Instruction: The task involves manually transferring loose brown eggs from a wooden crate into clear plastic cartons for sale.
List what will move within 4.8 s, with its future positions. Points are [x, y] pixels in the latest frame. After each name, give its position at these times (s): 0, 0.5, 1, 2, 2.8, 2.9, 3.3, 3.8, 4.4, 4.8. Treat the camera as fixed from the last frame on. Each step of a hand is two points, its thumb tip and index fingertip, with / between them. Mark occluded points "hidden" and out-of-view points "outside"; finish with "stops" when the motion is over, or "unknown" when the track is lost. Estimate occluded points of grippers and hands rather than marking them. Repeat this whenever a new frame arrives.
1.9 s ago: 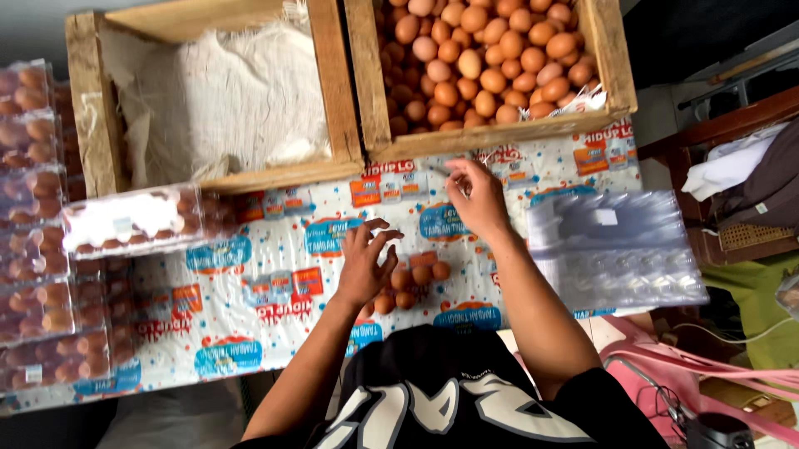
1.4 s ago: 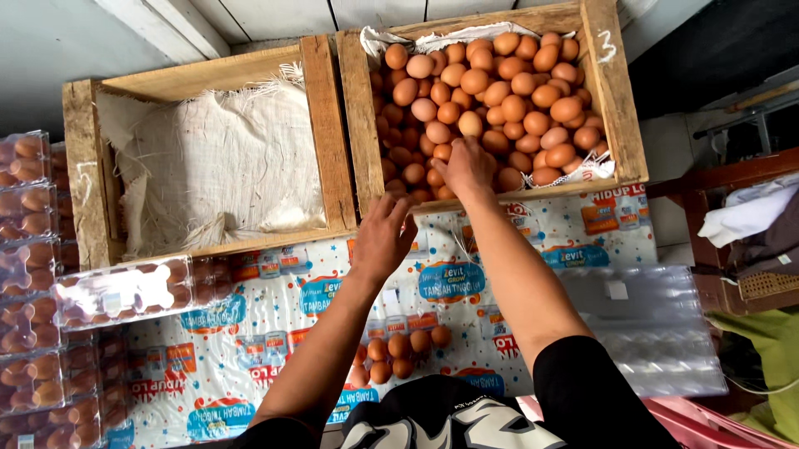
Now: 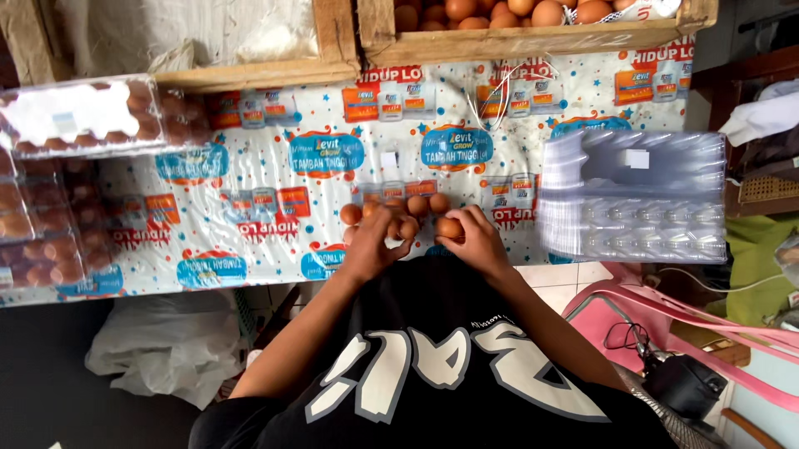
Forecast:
brown egg: [395, 232] [395, 232] [395, 232] [429, 194] outside outside hidden hidden hidden hidden
brown egg: hidden hidden hidden hidden hidden hidden outside outside [400, 240] [395, 233]
left hand: [410, 243]/[407, 218] [417, 240]/[415, 226] [402, 253]/[385, 222] [372, 254]/[364, 231] [373, 220]/[373, 213] [373, 211]/[373, 202] [372, 198]/[377, 188] [371, 199]/[376, 190] [346, 235]/[347, 219] [338, 250]/[341, 236]
right hand: [440, 241]/[448, 215] [439, 239]/[443, 221] [430, 246]/[438, 220] [443, 198]/[425, 193] [476, 7]/outside [474, 10]/outside outside outside [403, 247]/[395, 231] [396, 244]/[397, 224]

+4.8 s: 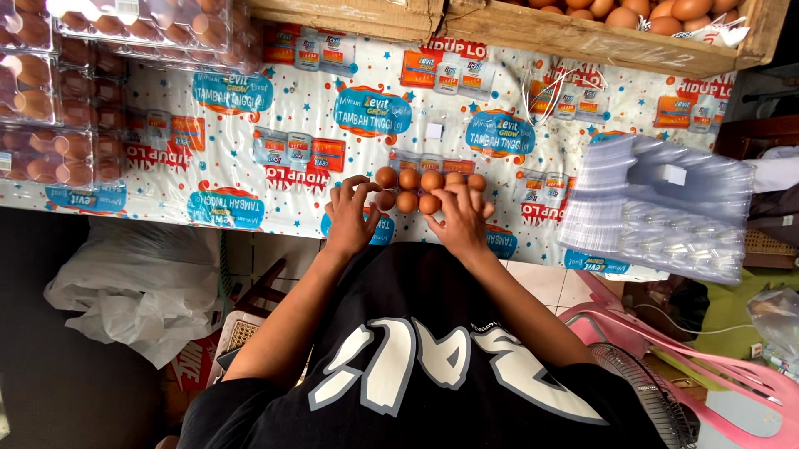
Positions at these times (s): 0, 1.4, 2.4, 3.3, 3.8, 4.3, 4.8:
brown egg: [429, 203] outside hidden hidden hidden hidden hidden
pale brown egg: hidden hidden outside outside [459, 172] [429, 203] [430, 205]
left hand: [373, 206]/[379, 193] [391, 180]/[396, 162] [394, 155]/[403, 141] [388, 157]/[397, 143] [388, 156]/[391, 142] [370, 165]/[375, 151] [379, 146]/[372, 123]
right hand: [427, 215]/[435, 194] outside outside outside [455, 186]/[460, 156] [427, 215]/[428, 200] [424, 219]/[438, 195]

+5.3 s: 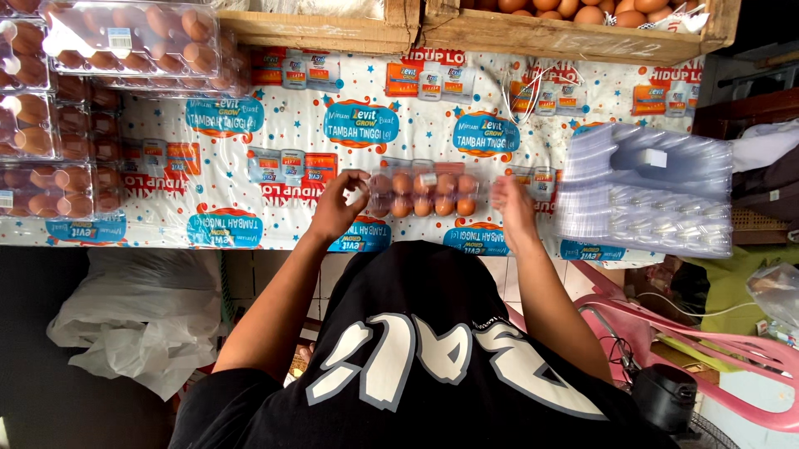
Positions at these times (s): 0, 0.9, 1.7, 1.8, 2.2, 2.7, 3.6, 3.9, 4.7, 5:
clear plastic egg carton: [423, 193] [423, 195] [423, 192] [423, 193] [424, 191] [404, 199] [273, 190] [206, 155] [176, 124] [174, 123]
brown egg: [444, 206] [444, 206] [442, 205] [442, 206] [443, 205] [419, 215] [285, 208] [213, 173] [178, 140] [179, 140]
brown egg: [466, 206] [466, 206] [464, 207] [464, 207] [465, 207] [441, 216] [307, 207] [235, 172] [201, 140] [202, 141]
pale brown egg: [423, 206] [423, 206] [421, 204] [421, 205] [422, 204] [399, 215] [264, 208] [191, 172] [160, 140] [160, 139]
left hand: [369, 195]/[368, 178] [363, 199]/[362, 189] [387, 212]/[367, 206] [404, 218]/[368, 206] [412, 212]/[370, 202] [368, 228]/[342, 219] [217, 211]/[214, 207] [132, 172]/[135, 168] [83, 135]/[101, 147] [81, 137]/[96, 148]
right hand: [513, 176]/[496, 177] [481, 196]/[476, 196] [445, 214]/[475, 203] [434, 219]/[473, 207] [431, 211]/[477, 205] [453, 207]/[453, 211] [306, 196]/[319, 203] [239, 158]/[252, 173] [211, 124]/[221, 144] [211, 125]/[224, 144]

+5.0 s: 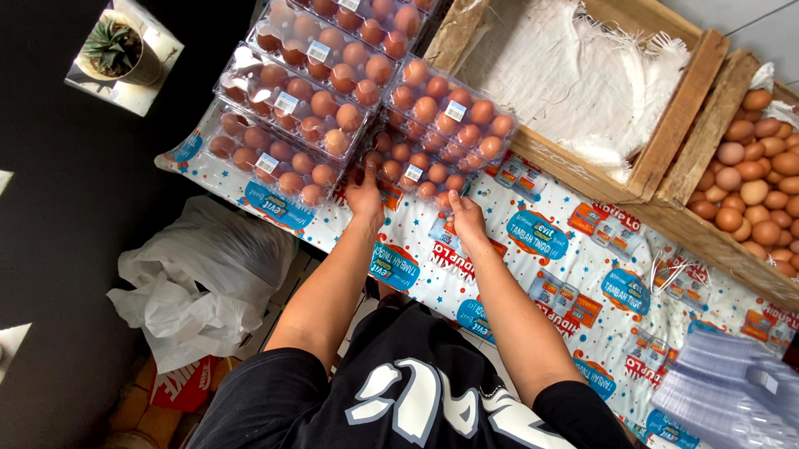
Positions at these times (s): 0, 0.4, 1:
left hand: [372, 157]/[357, 162] [393, 180]/[368, 178] [542, 297]/[555, 297]
right hand: [451, 189]/[445, 205] [470, 208]/[468, 208] [610, 343]/[605, 336]

